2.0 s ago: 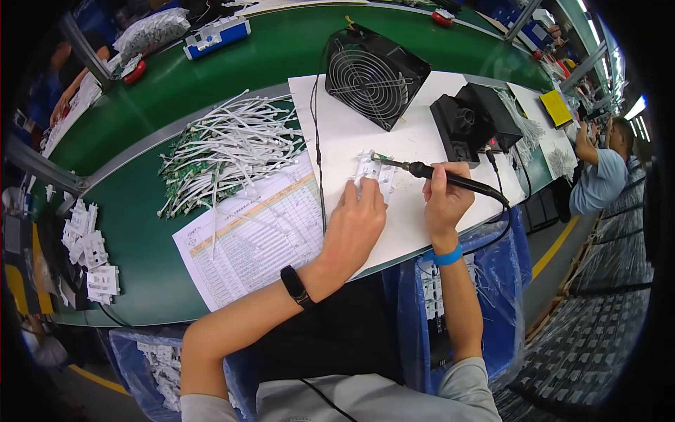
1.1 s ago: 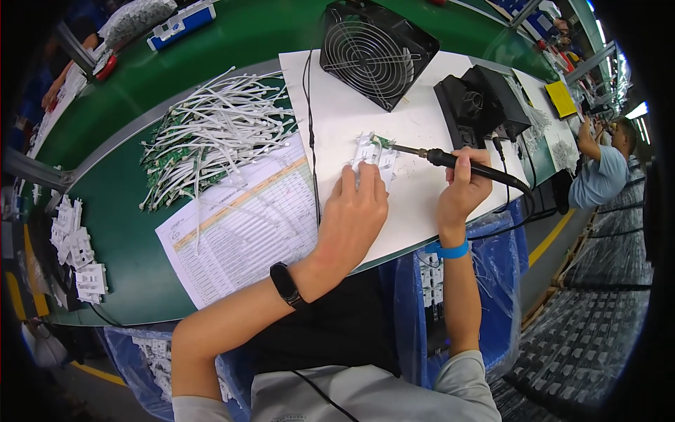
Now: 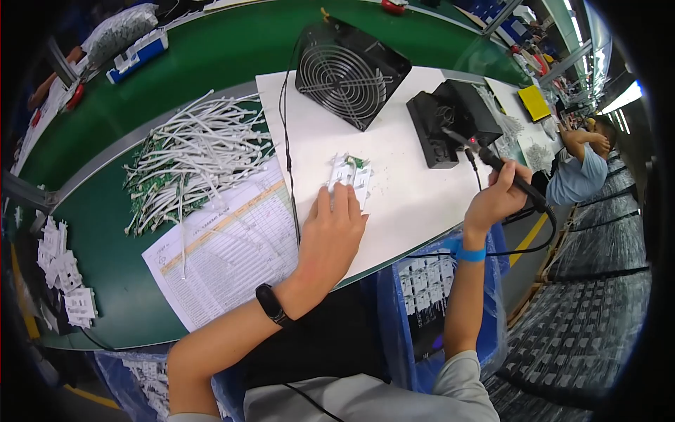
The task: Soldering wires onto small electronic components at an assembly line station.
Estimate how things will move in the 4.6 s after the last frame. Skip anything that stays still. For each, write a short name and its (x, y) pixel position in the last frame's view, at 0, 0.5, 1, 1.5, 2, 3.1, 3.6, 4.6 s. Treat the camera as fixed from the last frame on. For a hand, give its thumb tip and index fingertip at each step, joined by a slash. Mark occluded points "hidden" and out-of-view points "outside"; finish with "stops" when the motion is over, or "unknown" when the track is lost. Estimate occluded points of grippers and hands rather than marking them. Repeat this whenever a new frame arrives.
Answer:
black soldering iron: (503, 169) (469, 121) (472, 124) (461, 122) stops
white plastic housing with circuit board: (349, 177) (353, 179) (354, 181) (357, 193) (34, 145) (14, 204) stops
white plastic housing: (65, 271) (65, 271) (65, 271) (65, 271) (65, 271) (65, 261) (90, 213) (155, 197)
small green circuit board with white wire: hidden hidden hidden hidden hidden (145, 191) (151, 114) (197, 175)
left hand: (360, 218)/(348, 189) (362, 217)/(347, 189) (362, 217)/(350, 190) (366, 211)/(354, 188) (118, 103)/(89, 94) (83, 257)/(62, 235) (96, 190)/(95, 174) (151, 156)/(165, 158)
right hand: (510, 160)/(502, 163) (457, 111)/(458, 112) (456, 111)/(459, 112) (442, 135)/(446, 145) (429, 230)/(429, 251) (149, 193)/(144, 190) (156, 118)/(152, 103) (197, 189)/(202, 177)

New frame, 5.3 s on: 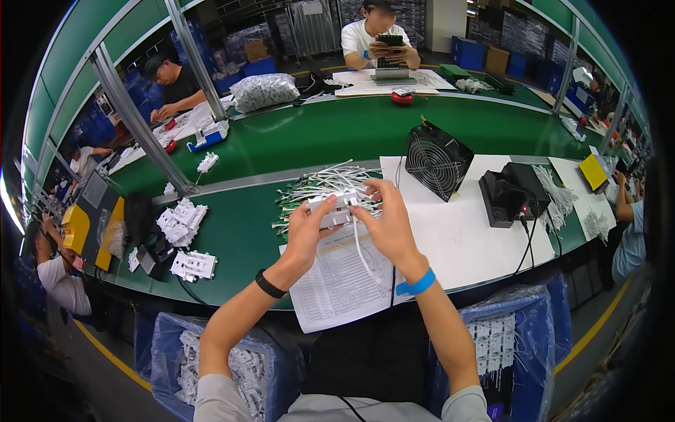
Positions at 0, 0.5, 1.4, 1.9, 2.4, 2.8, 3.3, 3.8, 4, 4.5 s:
black soldering iron: (517, 196) (517, 196) (517, 196) (519, 195) (517, 191) (513, 186) (531, 201) (516, 216) (516, 216) (495, 226)
white plastic housing: (337, 211) (351, 238) (404, 190) (432, 239) (436, 251) (440, 245) (440, 243) (442, 234) (441, 232) (431, 232)
small green circuit board with white wire: (353, 211) (372, 222) (415, 183) (444, 231) (445, 242) (448, 237) (450, 240) (447, 230) (444, 226) (436, 231)
left hand: (328, 195)/(330, 201) (361, 236)/(359, 230) (410, 185)/(408, 183) (437, 235)/(442, 222) (440, 245)/(435, 228) (444, 240)/(439, 225) (447, 239)/(446, 225) (438, 241)/(441, 221) (437, 254)/(444, 234) (420, 248)/(432, 237)
right hand: (362, 195)/(369, 190) (367, 231)/(374, 232) (410, 213)/(409, 204) (506, 191)/(511, 193) (508, 185)/(508, 185) (504, 179)/(505, 177) (529, 191)/(529, 192) (507, 205)/(510, 204) (512, 205)/(513, 205) (490, 216)/(491, 219)

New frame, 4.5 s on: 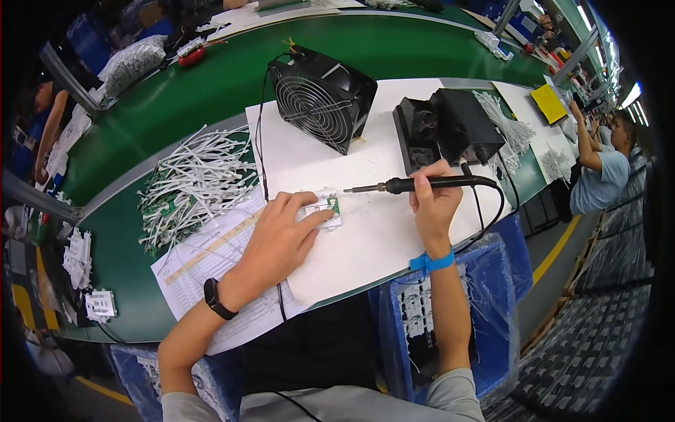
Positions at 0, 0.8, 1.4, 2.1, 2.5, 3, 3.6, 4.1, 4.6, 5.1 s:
black soldering iron: (424, 183) (409, 185) (419, 187) (415, 189) (409, 189) (419, 187) (409, 192) (409, 193) (434, 175) (418, 193)
white plastic housing: (321, 211) (320, 209) (322, 208) (323, 208) (323, 208) (321, 207) (317, 201) (315, 200) (325, 196) (329, 201)
small green circuit board with white wire: (332, 205) (334, 205) (336, 205) (335, 206) (336, 206) (334, 205) (329, 199) (329, 199) (331, 183) (338, 186)
left hand: (312, 233)/(327, 215) (315, 232)/(329, 214) (315, 231)/(330, 207) (313, 230)/(329, 201) (312, 230)/(330, 201) (313, 227)/(329, 201) (308, 220)/(326, 195) (308, 220)/(324, 195) (328, 218)/(325, 182) (326, 235)/(327, 207)
right hand: (413, 174)/(415, 177) (401, 178)/(405, 183) (414, 177)/(416, 183) (405, 182)/(408, 186) (401, 182)/(405, 186) (412, 178)/(414, 184) (394, 189)/(398, 190) (394, 190)/(397, 191) (427, 167)/(428, 168) (408, 176)/(411, 185)

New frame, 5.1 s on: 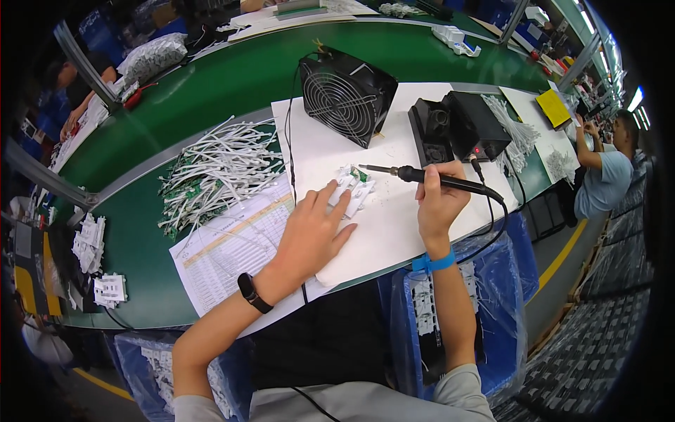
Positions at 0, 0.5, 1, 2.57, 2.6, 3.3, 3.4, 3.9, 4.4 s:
black soldering iron: (435, 178) (414, 177) (405, 181) (415, 185) (415, 185) (480, 123) (464, 118) (452, 120) (454, 127)
white plastic housing: (351, 189) (350, 188) (347, 186) (341, 186) (341, 186) (345, 185) (346, 185) (321, 191) (135, 137)
left hand: (347, 220)/(349, 194) (359, 220)/(355, 197) (360, 221)/(354, 197) (360, 221)/(354, 197) (360, 221)/(354, 197) (363, 222)/(355, 198) (365, 222)/(357, 197) (363, 215)/(356, 192) (180, 127)/(167, 121)
right hand: (425, 165)/(428, 174) (412, 167)/(416, 175) (409, 171)/(413, 181) (434, 172)/(432, 182) (434, 172)/(432, 182) (482, 112)/(481, 119) (458, 108)/(461, 116) (438, 117)/(450, 114) (438, 140)/(439, 159)

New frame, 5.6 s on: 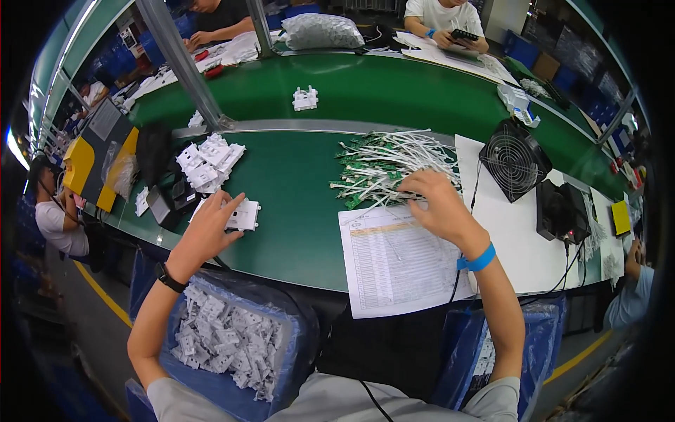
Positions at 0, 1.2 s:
white plastic housing: (238, 214) (367, 233)
left hand: (236, 233)/(240, 193) (362, 261)/(377, 176)

